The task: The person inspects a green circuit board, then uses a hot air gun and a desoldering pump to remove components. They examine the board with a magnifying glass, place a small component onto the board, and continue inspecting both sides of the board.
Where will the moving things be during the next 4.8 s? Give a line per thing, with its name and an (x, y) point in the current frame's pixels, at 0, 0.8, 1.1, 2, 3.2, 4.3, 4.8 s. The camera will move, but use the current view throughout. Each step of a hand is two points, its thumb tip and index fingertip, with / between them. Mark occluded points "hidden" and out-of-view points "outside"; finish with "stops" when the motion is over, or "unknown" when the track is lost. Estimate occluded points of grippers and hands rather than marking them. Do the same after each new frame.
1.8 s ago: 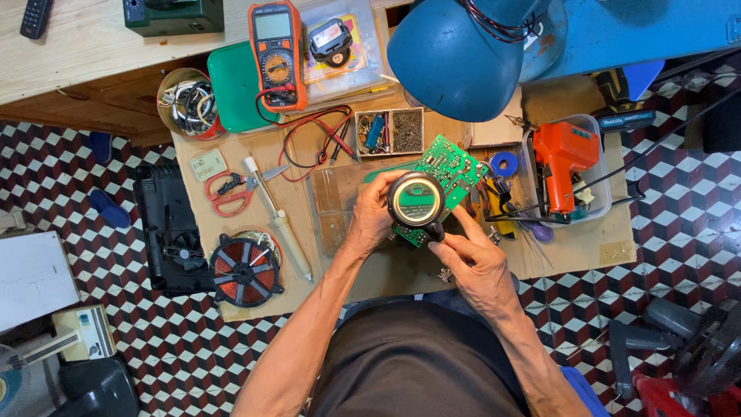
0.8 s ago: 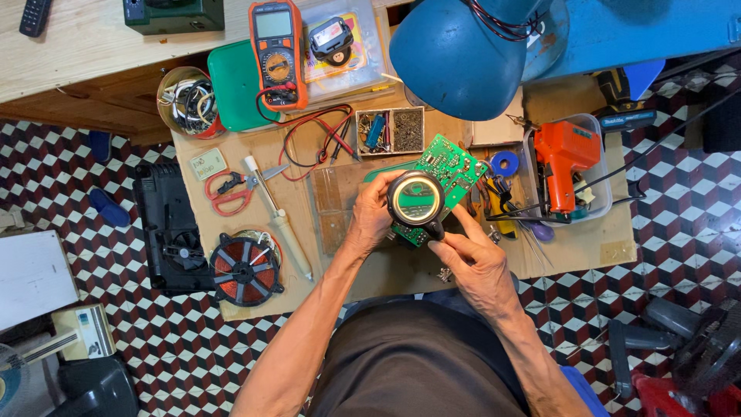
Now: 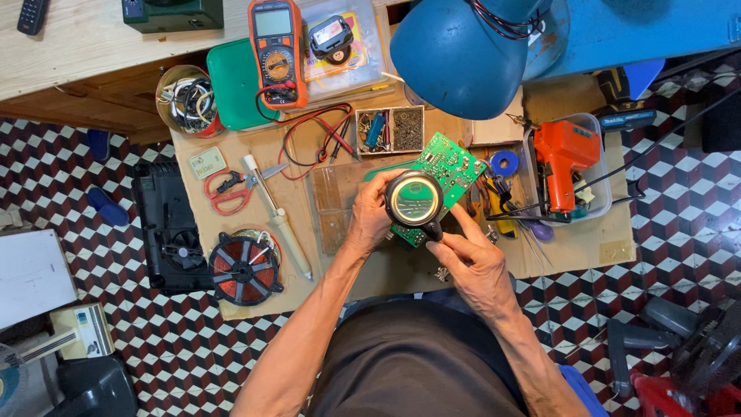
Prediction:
green circuit board: (440, 185) (439, 185) (440, 185) (439, 186) (435, 210) (420, 214) (424, 211)
magnifying glass with clip stand: (415, 199) (415, 199) (414, 199) (414, 200) (459, 177) (456, 174) (561, 196)
left hand: (413, 198)/(408, 172) (410, 197)/(408, 173) (409, 194)/(407, 175) (404, 192)/(404, 176) (415, 213)/(425, 208) (401, 213)/(394, 210) (365, 204)/(361, 199)
right hand: (433, 249)/(429, 230) (435, 248)/(431, 231) (435, 248)/(432, 229) (434, 248)/(430, 231) (459, 223)/(444, 222) (443, 217)/(428, 221) (521, 241)/(512, 248)

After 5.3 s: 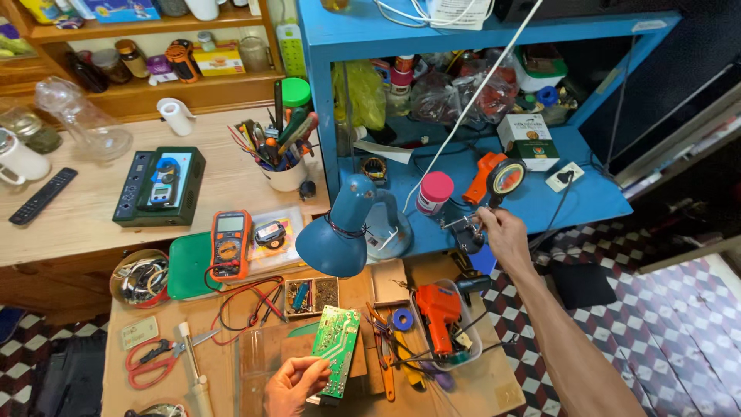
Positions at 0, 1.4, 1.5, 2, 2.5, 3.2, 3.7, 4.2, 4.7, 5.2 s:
magnifying glass with clip stand: (505, 180) (457, 193) stops
tiny electronic component: hidden (350, 319) (340, 314) (331, 296) (326, 281) stops
left hand: (318, 364)/(318, 362) (338, 328)/(349, 325) (333, 321)/(343, 327) (317, 301)/(326, 297) (317, 285)/(326, 285) (313, 287)/(315, 286) (313, 289)/(318, 288) stops
right hand: (480, 208)/(477, 221) (360, 317)/(353, 315) (344, 316)/(340, 314) (336, 290)/(336, 290) (330, 278)/(331, 276) (324, 281)/(326, 278) (331, 286)/(328, 289) (325, 285)/(322, 284) stops

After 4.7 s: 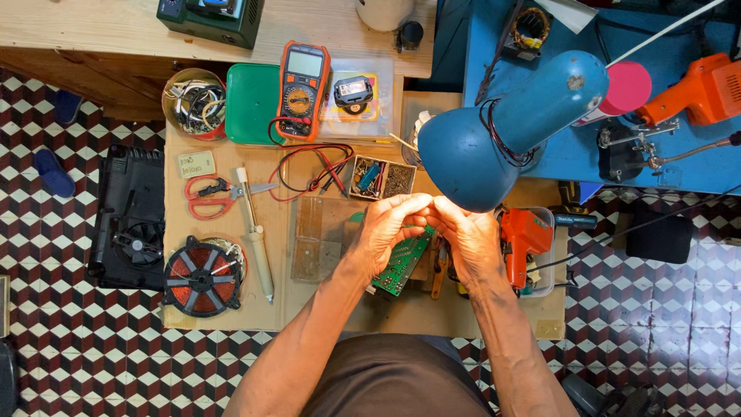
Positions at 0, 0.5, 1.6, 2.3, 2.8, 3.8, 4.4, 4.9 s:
left hand: (421, 199)/(426, 204) (419, 196)/(429, 201) (422, 202)/(429, 201) (422, 201)/(428, 199) (421, 198)/(429, 198) (427, 206)/(431, 198) (431, 205)/(434, 197) (369, 216)/(374, 210)

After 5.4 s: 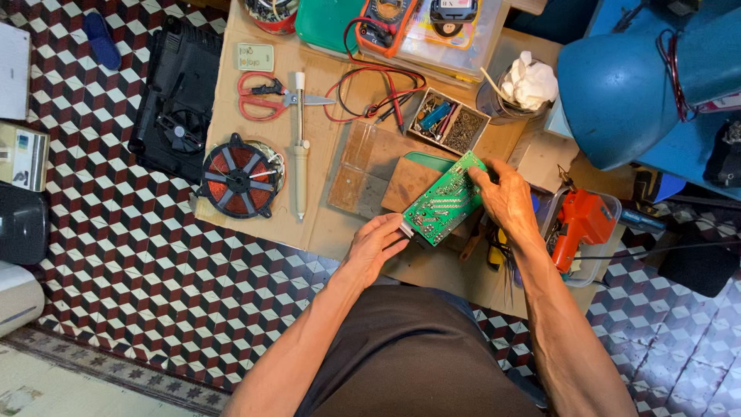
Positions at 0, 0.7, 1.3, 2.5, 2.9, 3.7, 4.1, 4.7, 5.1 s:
green circuit board: (446, 200) (473, 227) (460, 226) (459, 217) (461, 215) (466, 217) (507, 196) (542, 190) (543, 187)
tiny electronic component: hidden hidden hidden (435, 222) (434, 220) hidden hidden (498, 205) (502, 202)
left hand: (393, 220)/(397, 220) (418, 193)/(417, 190) (427, 180)/(429, 177) (429, 221)/(430, 215) (428, 220)/(432, 213) (433, 219)/(435, 210) (457, 206)/(458, 198) (497, 208)/(492, 198) (499, 205)/(494, 196)
right hand: (472, 170)/(481, 163) (502, 246)/(523, 220) (466, 263)/(480, 239) (466, 261)/(480, 238) (467, 259)/(483, 236) (490, 247)/(494, 233) (536, 228)/(548, 208) (559, 221)/(568, 193) (562, 217)/(570, 190)

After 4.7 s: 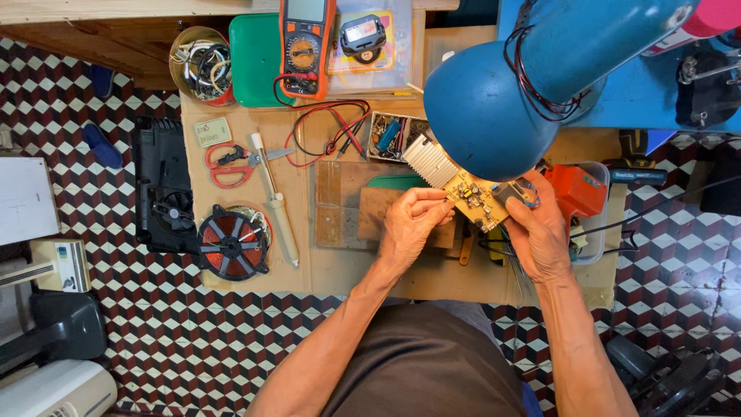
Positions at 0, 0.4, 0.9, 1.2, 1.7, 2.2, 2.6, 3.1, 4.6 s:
green circuit board: (465, 185) (464, 182) (458, 185) (427, 208) (415, 219) (413, 218) (417, 223) stops
tiny electronic component: (450, 200) (453, 196) (450, 199) hidden hidden hidden (434, 200) (445, 167) (451, 159)
left hand: (447, 205)/(444, 194) (448, 202)/(445, 192) (444, 205)/(441, 194) (403, 222)/(406, 211) (406, 222)/(411, 211) (416, 222)/(410, 206) (430, 207)/(428, 194) (434, 173)/(442, 165) (441, 168)/(444, 153)
right hand: (512, 202)/(518, 168) (513, 197)/(519, 164) (510, 200)/(515, 168) (473, 213)/(476, 182) (457, 219)/(474, 198) (485, 207)/(494, 196) (442, 205)/(435, 203) (455, 170)/(445, 168) (463, 161)/(463, 145)

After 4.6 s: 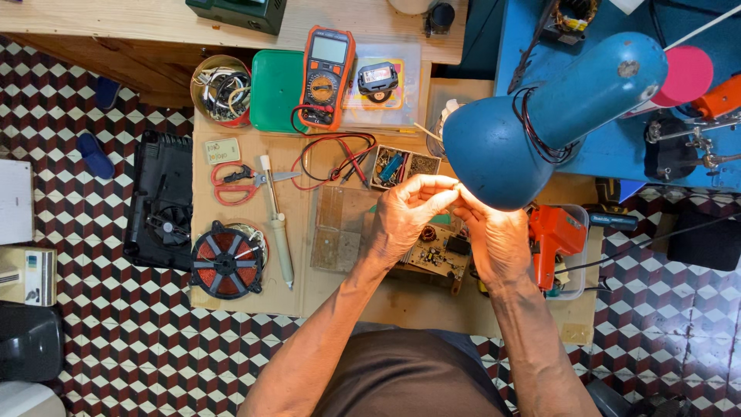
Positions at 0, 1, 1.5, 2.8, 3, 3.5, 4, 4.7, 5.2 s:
magnifying glass with clip stand: hidden outside outside (709, 240) (594, 229) (461, 183) (453, 172) (452, 166) (451, 165)
tiny electronic component: (460, 189) hidden hidden hidden hidden (457, 176) (452, 171) stops
left hand: (451, 195)/(453, 183) (395, 219)/(399, 210) (442, 205)/(448, 199) (433, 212)/(430, 194) (434, 188)/(433, 167) (447, 178)/(445, 155) (445, 168)/(446, 159) (444, 165)/(444, 155) (442, 163)/(443, 156)
right hand: (470, 191)/(471, 177) (416, 218)/(412, 216) (476, 229)/(473, 222) (636, 265)/(631, 258) (545, 261)/(541, 248) (438, 233)/(439, 217) (433, 223)/(438, 199) (432, 220)/(441, 193) (432, 218)/(441, 192)

